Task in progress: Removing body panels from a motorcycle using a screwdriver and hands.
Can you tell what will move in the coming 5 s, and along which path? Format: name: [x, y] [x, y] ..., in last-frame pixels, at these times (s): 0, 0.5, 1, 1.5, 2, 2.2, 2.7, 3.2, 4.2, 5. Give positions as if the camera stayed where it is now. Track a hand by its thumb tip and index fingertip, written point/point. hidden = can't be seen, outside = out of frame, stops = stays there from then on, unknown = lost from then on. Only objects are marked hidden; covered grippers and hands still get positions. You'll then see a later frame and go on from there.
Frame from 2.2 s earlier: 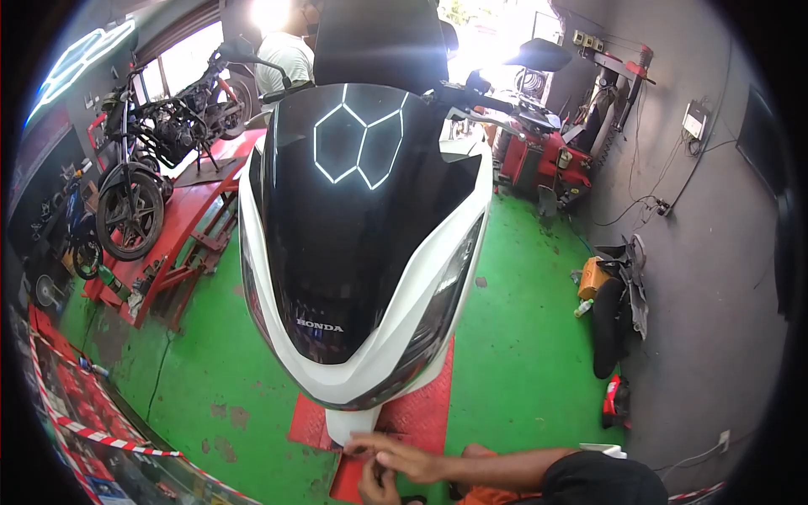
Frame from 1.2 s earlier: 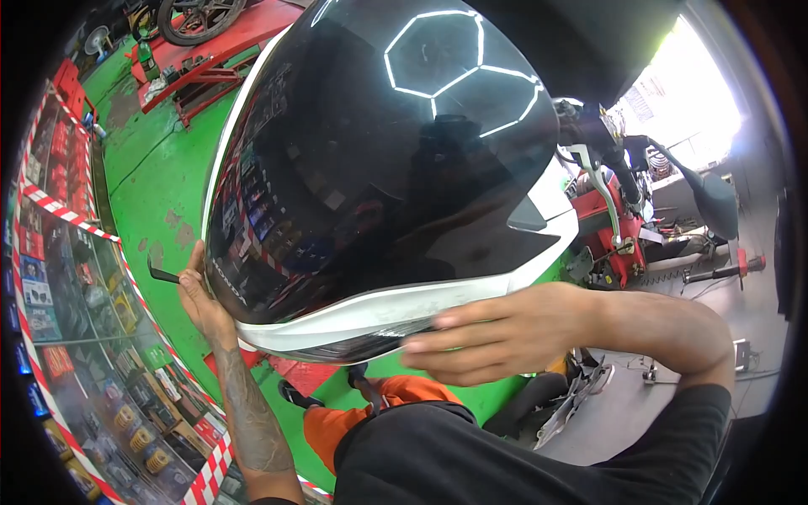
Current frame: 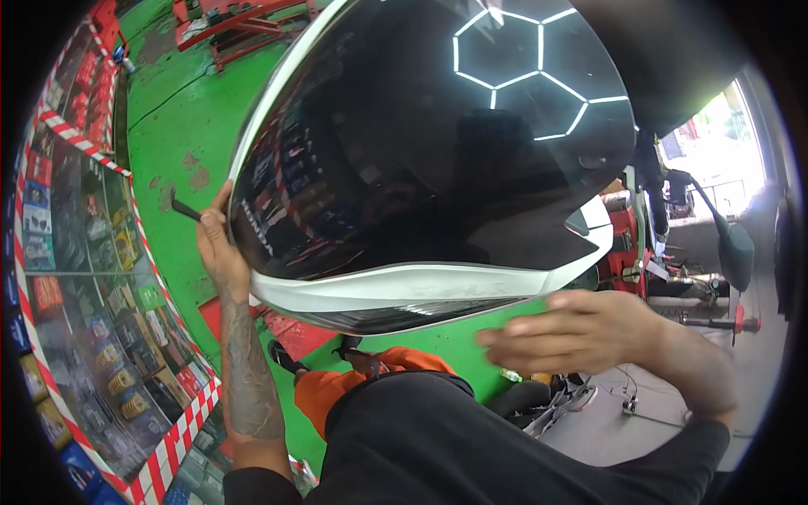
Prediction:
black plastic pry tool: [186, 210] [188, 204] [182, 201] [193, 195] [199, 264] [201, 312] [216, 340] [342, 341] hidden hidden
left hand: [202, 213]/[223, 220] [206, 209]/[224, 216] [202, 207]/[223, 212] [209, 203]/[229, 207] [217, 274]/[231, 283] [204, 318]/[212, 328] [201, 358]/[208, 349] [177, 247]/[173, 236] [291, 43]/[300, 58] [275, 17]/[266, 53]
right hand: [522, 356]/[476, 354] [470, 350]/[420, 352] [421, 358]/[379, 341] [472, 327]/[427, 310] [328, 337]/[302, 313] [301, 322]/[286, 300] [197, 339]/[196, 318] [332, 321]/[353, 326] [275, 309]/[286, 323] [276, 279]/[277, 314]

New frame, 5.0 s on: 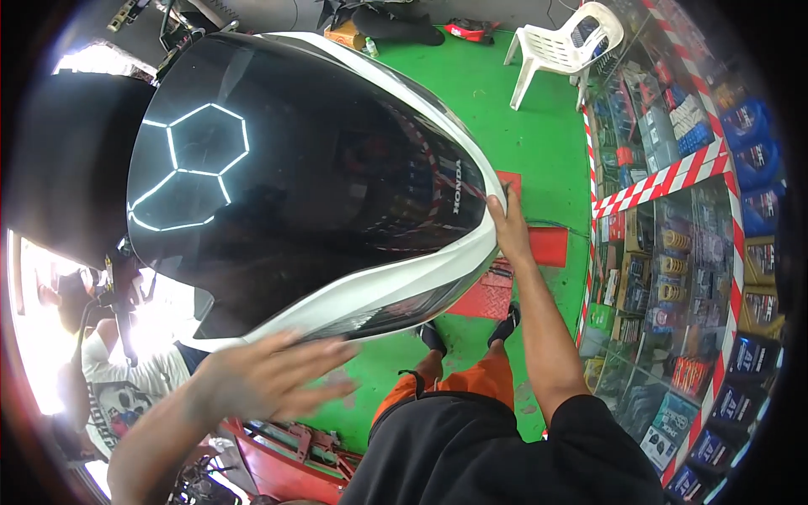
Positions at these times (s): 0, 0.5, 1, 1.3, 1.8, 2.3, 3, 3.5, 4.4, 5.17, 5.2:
black plastic pry tool: hidden [513, 197] [510, 190] [513, 186] [510, 188] [517, 188] [512, 190] [513, 194] hidden [468, 254] [441, 269]
left hand: [335, 405]/[366, 364] [314, 417]/[346, 384] [348, 409]/[373, 373] [361, 367]/[402, 332] [348, 401]/[388, 366] [320, 418]/[351, 381] [358, 389]/[398, 360] [339, 408]/[374, 372] [449, 335]/[478, 293] [485, 286]/[474, 261] [464, 291]/[455, 268]
right hand: [486, 198]/[504, 184] [496, 198]/[509, 183] [502, 195]/[510, 181] [505, 187]/[507, 176] [500, 192]/[501, 180] [501, 190]/[511, 179] [496, 192]/[512, 177] [498, 194]/[506, 182] [473, 208]/[497, 186] [504, 223]/[478, 218] [493, 206]/[468, 196]

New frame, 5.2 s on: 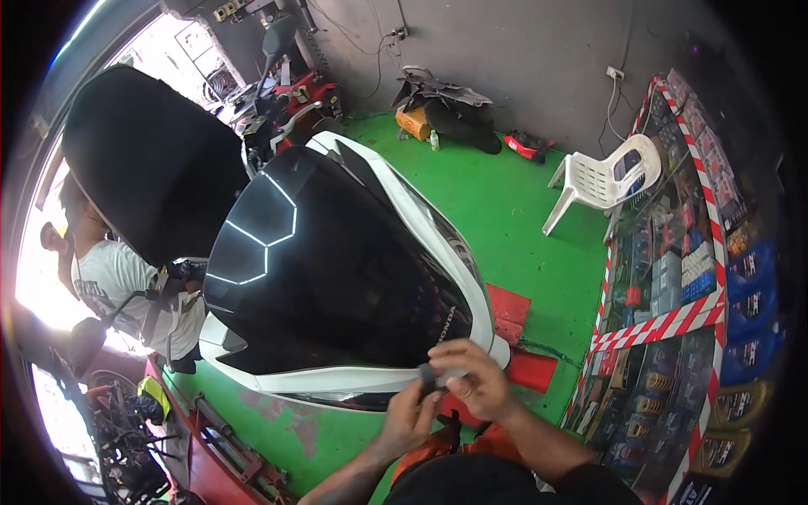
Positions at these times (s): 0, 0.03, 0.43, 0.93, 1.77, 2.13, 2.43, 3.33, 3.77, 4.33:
black plastic pry tool: [428, 377] [408, 381] [231, 401] [247, 390] [247, 383] [346, 426] [363, 430] [248, 385] [252, 391] [257, 398]
left hand: [437, 402]/[436, 382] [420, 401]/[418, 383] [237, 413]/[240, 404] [247, 395]/[241, 395] [248, 391]/[243, 402] [343, 438]/[338, 430] [361, 450]/[338, 429] [252, 380]/[238, 375] [264, 383]/[245, 372] [253, 378]/[240, 374]
right hand: [456, 366]/[441, 357] [451, 353]/[436, 340] [384, 169]/[374, 153] [361, 404]/[345, 401] [355, 420]/[335, 412] [354, 426]/[325, 412] [352, 408]/[350, 409] [253, 351]/[231, 338] [247, 355]/[229, 340] [246, 352]/[236, 339]

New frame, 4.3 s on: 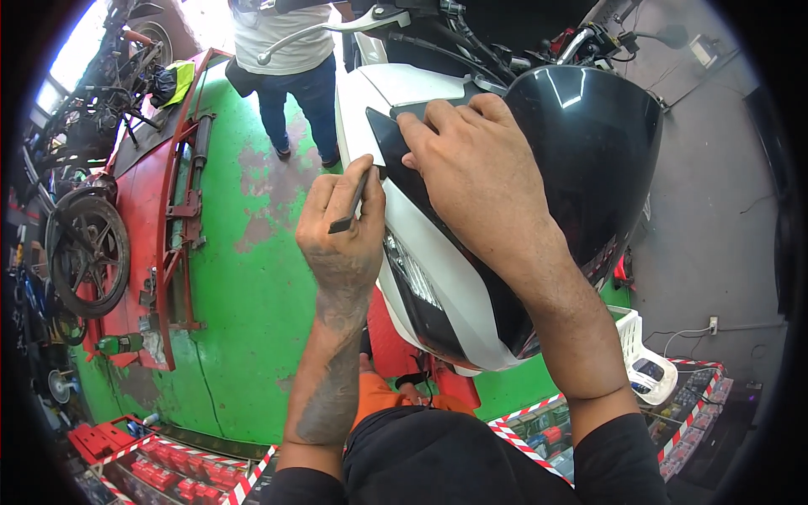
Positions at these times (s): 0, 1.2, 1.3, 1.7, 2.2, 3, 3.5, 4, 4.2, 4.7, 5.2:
black plastic pry tool: [352, 205] [320, 217] [314, 246] [328, 260] [348, 246] [368, 245] [320, 259] [315, 238] [295, 238] [461, 333] [496, 365]
left hand: [374, 181]/[371, 161] [356, 199]/[347, 191] [357, 216]/[346, 212] [369, 223]/[363, 231] [370, 218]/[362, 218] [367, 197]/[359, 196] [352, 206]/[346, 211] [363, 199]/[356, 198] [352, 203]/[343, 201] [415, 337]/[412, 317] [293, 265]/[360, 279]
right hand: [416, 154]/[422, 128] [413, 151]/[415, 129] [412, 151]/[415, 128] [416, 145]/[414, 129] [398, 221]/[386, 182] [405, 290]/[389, 247] unknown

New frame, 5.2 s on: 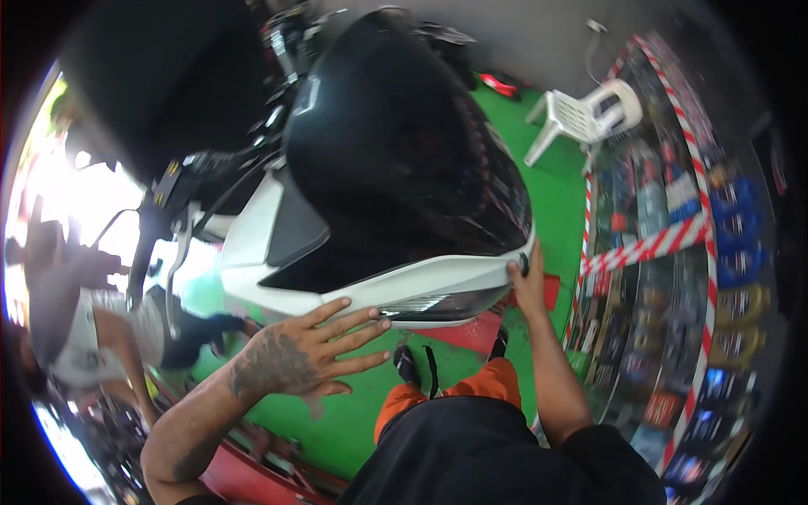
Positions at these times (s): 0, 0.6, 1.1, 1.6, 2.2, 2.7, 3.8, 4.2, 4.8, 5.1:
left hand: [349, 397]/[384, 354] [420, 387]/[471, 354] [419, 366]/[471, 336] [395, 367]/[444, 334] [402, 382]/[448, 347] [362, 395]/[411, 363] [359, 425]/[415, 402] [415, 373]/[475, 353] [409, 377]/[465, 354] [335, 424]/[396, 402]
right hand: [507, 264]/[540, 239] [503, 268]/[535, 251] [507, 269]/[527, 245] [508, 266]/[530, 248] [518, 267]/[529, 252] [516, 263]/[534, 245] unknown

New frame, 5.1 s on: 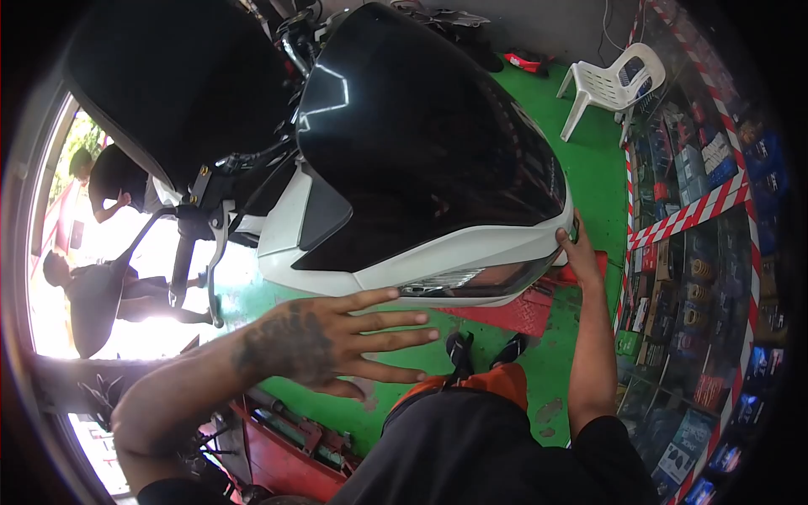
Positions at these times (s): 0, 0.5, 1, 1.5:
black plastic pry tool: [574, 230] [569, 225] [583, 308] [620, 272]
left hand: [373, 402]/[434, 376] [515, 397]/[545, 376] [505, 348]/[504, 341] [570, 317]/[589, 258]
right hand: [554, 229]/[575, 206] [550, 224]/[567, 201] [590, 274]/[565, 273] [616, 243]/[589, 255]

